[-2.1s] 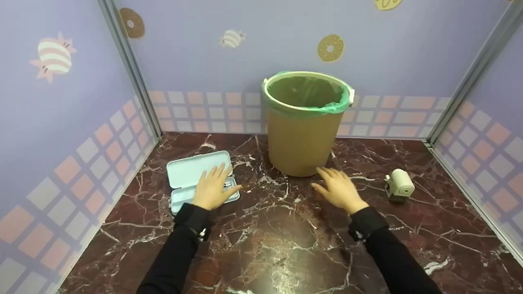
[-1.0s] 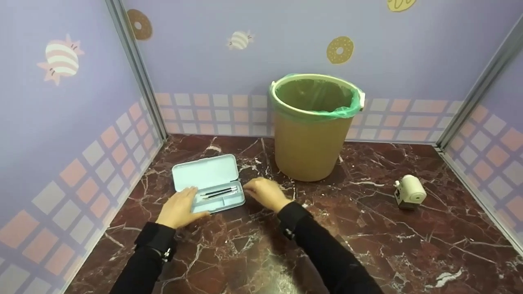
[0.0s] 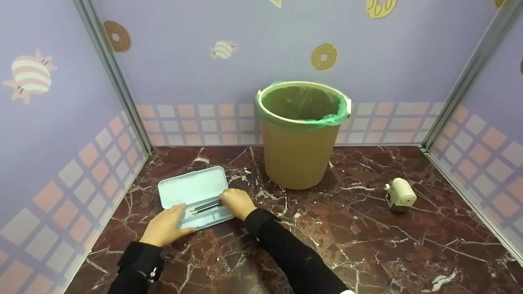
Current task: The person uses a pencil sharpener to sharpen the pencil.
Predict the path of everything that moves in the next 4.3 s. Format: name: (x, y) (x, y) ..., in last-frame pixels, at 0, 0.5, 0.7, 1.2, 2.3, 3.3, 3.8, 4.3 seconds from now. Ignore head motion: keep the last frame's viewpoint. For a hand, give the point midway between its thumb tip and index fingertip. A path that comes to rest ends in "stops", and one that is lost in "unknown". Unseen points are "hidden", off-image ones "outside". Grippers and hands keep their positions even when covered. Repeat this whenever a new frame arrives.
dark blue pencil: (208, 205) (207, 205) (207, 205) (207, 205) (213, 200) (260, 188) (282, 190) (303, 193)
left hand: (188, 214) (189, 214) (188, 214) (188, 214) (189, 214) (214, 201) (267, 190) (294, 195)
right hand: (223, 199) (222, 197) (220, 198) (220, 197) (229, 193) (268, 191) (285, 200) (299, 205)

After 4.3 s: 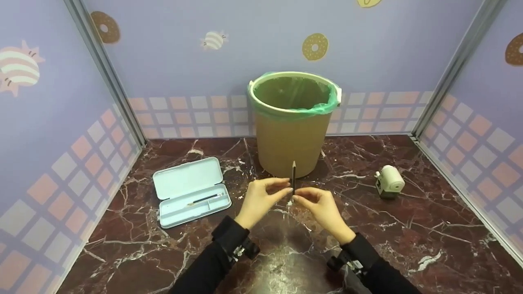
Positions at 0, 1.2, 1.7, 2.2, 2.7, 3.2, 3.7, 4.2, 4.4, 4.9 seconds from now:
dark blue pencil: (294, 180) (294, 185) (294, 195) (298, 201) (296, 202) (291, 202) (291, 205) (287, 206) stops
left hand: (286, 182) (288, 190) (281, 198) (277, 200) (278, 199) (280, 200) (276, 203) (271, 203) stops
right hand: (291, 192) (294, 196) (303, 194) (301, 199) (300, 200) (302, 201) (303, 203) (322, 195) (344, 183) (378, 173)

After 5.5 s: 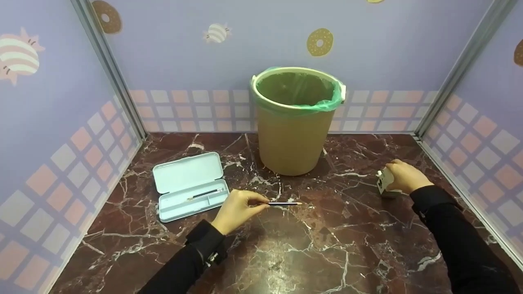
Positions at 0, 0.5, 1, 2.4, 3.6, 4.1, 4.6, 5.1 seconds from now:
dark blue pencil: (282, 203) (281, 205) (282, 206) (283, 209) (285, 209) (287, 215) stops
white hand-crank pencil sharpener: (387, 182) (382, 186) (351, 196) (325, 203) (317, 216) (313, 220) (312, 222) (307, 223)
left hand: (265, 201) (264, 202) (265, 204) (266, 206) (269, 207) (272, 212) (271, 213) (276, 215)
right hand: (383, 175) (376, 183) (344, 189) (329, 189) (323, 213) (320, 217) (318, 219) (312, 219)

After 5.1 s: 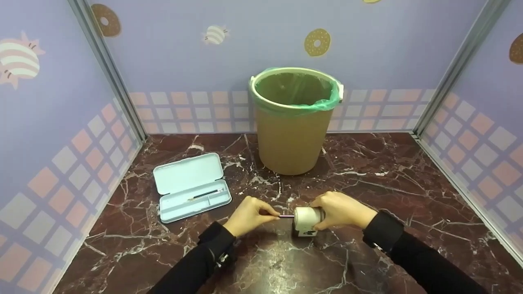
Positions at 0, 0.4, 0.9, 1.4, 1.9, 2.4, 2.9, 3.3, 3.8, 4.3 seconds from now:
left hand: (276, 214) (275, 214) (286, 210) (300, 219) (300, 222) (296, 221) (292, 219) stops
right hand: (312, 218) (310, 217) (310, 217) (310, 217) (310, 217) (308, 215) (316, 221) (316, 222) (314, 226) (317, 234)

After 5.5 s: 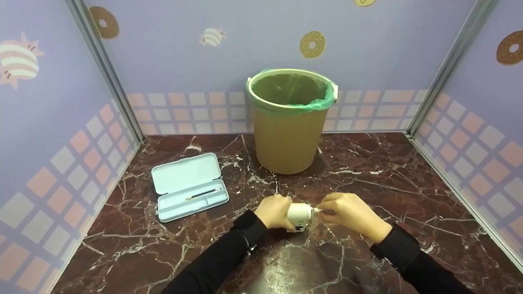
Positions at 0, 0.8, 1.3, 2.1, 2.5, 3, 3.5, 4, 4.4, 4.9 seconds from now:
right hand: (316, 209) (313, 201) (314, 197) (310, 198) (311, 207) (311, 218) (310, 225) (312, 229) stops

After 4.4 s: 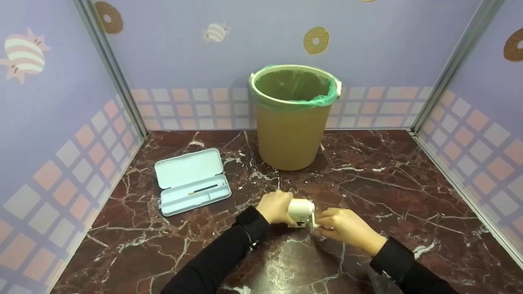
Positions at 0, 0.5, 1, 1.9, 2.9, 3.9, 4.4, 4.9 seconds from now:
right hand: (314, 226) (315, 224) (317, 217) (316, 197) (314, 190) (314, 214) (313, 221) (314, 225)

